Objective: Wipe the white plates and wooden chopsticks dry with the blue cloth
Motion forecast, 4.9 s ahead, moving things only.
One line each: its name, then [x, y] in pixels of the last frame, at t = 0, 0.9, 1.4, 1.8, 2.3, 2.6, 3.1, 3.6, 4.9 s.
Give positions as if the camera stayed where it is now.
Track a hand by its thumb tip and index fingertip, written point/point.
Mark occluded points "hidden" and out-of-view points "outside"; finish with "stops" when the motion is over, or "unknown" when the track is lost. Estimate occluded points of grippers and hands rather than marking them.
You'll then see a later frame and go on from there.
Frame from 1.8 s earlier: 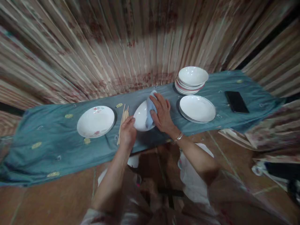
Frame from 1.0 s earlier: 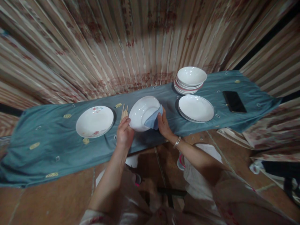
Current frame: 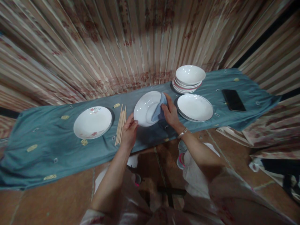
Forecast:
white deep plate: [149, 109] [144, 114] [146, 113] [145, 114] [142, 114] [142, 114] [142, 113] [147, 109] [145, 113]
blue cloth: [159, 109] [151, 107] [136, 111] [142, 109] [151, 113] [152, 118] [151, 120] [158, 113] [151, 108]
left hand: [140, 121]/[137, 114] [132, 115]/[131, 115] [132, 116]/[131, 115] [132, 116]/[133, 115] [129, 116]/[129, 116] [128, 116]/[129, 116] [128, 117]/[128, 116] [134, 120]/[131, 113] [132, 115]/[133, 116]
right hand: [162, 103]/[163, 93] [149, 116]/[148, 98] [138, 126]/[128, 115] [143, 118]/[137, 105] [156, 110]/[156, 97] [157, 113]/[159, 101] [155, 116]/[158, 105] [160, 109]/[162, 97] [151, 114]/[150, 96]

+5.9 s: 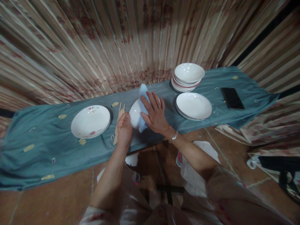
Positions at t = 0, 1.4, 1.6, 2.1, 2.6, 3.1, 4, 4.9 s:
white deep plate: [144, 112] [143, 108] [145, 106] [146, 107] [142, 110] [142, 111] [140, 111] [137, 110]
blue cloth: [143, 108] [157, 114] [159, 109] [160, 105] [154, 100] [137, 101] [149, 104] [151, 118]
left hand: [131, 112]/[133, 115] [130, 114]/[131, 115] [133, 116]/[133, 116] [132, 117]/[134, 117] [127, 112]/[129, 113] [129, 113]/[130, 114] [128, 112]/[129, 116] [124, 114]/[126, 114]
right hand: [141, 113]/[139, 98] [156, 109]/[158, 98] [159, 106]/[160, 93] [159, 107]/[159, 91] [153, 109]/[151, 92] [140, 116]/[133, 102] [150, 107]/[148, 93] [152, 110]/[153, 102]

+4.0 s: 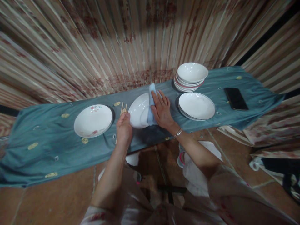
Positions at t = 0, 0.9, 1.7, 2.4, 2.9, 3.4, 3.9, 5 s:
blue cloth: [151, 104] [153, 118] [151, 125] [146, 118] [148, 115] [152, 113] [152, 121] [148, 114]
left hand: [130, 111]/[131, 115] [127, 113]/[128, 114] [127, 112]/[127, 113] [132, 112]/[132, 111] [136, 113]/[135, 112] [137, 114]/[136, 113] [136, 113]/[134, 112] [138, 115]/[138, 112]
right hand: [152, 106]/[151, 92] [154, 110]/[155, 102] [151, 123]/[152, 116] [148, 125]/[143, 118] [147, 120]/[143, 107] [151, 112]/[150, 101] [153, 117]/[152, 111] [148, 120]/[143, 109]

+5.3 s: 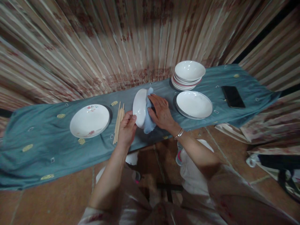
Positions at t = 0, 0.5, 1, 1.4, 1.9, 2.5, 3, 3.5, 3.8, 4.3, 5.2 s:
white deep plate: [142, 108] [142, 109] [142, 109] [142, 109] [143, 109] [147, 108] [146, 110] [145, 111] [145, 110] [142, 111] [136, 111]
blue cloth: [149, 112] [152, 117] [150, 121] [149, 124] [148, 119] [145, 115] [149, 111] [153, 110] [153, 112] [150, 117] [145, 127]
left hand: [138, 116]/[136, 114] [137, 115]/[137, 113] [135, 114]/[135, 112] [135, 113]/[134, 112] [137, 114]/[137, 112] [140, 118]/[141, 116] [141, 120]/[142, 118] [142, 121]/[142, 120] [141, 121]/[141, 119] [137, 118]/[136, 115] [128, 113]/[127, 111]
right hand: [149, 109]/[147, 97] [152, 108]/[152, 102] [153, 113]/[152, 109] [153, 117]/[152, 113] [151, 118]/[147, 108] [142, 115]/[136, 102] [145, 102]/[144, 89] [153, 95]/[150, 91] [154, 97]/[149, 100] [150, 106]/[149, 107] [147, 123]/[150, 112]

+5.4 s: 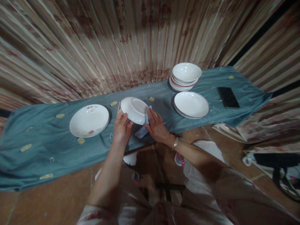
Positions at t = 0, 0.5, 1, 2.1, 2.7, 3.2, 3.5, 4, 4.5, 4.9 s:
white deep plate: [135, 111] [137, 109] [139, 105] [143, 113] [148, 119] stops
blue cloth: [144, 126] [141, 118] [150, 108] [157, 116] [155, 117] [153, 117] [147, 116] [135, 112] [142, 128] [146, 130]
left hand: [128, 113]/[127, 111] [132, 114]/[130, 113] [140, 116]/[138, 109] [136, 119]/[135, 118] [138, 120]/[139, 120] [140, 119]/[135, 113] [140, 119]/[135, 113] [140, 120]/[135, 113] stops
right hand: [145, 125]/[146, 111] [139, 125]/[138, 110] [150, 114]/[146, 100] [160, 103]/[161, 109] [154, 109]/[152, 101] [153, 110]/[150, 104] [147, 111]/[144, 102] [139, 120]/[130, 112] [140, 132]/[135, 128] [152, 135]/[147, 135]

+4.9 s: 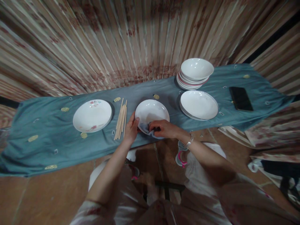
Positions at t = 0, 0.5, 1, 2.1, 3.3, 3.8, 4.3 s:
blue cloth: [149, 129] [155, 126] [159, 110] [146, 112] [153, 131] [159, 128] [163, 122]
right hand: [155, 134]/[150, 134] [162, 128]/[158, 131] [164, 114]/[160, 115] [144, 110]/[140, 106] [148, 131]/[145, 130] [158, 128]/[154, 127] [160, 119]/[156, 117]

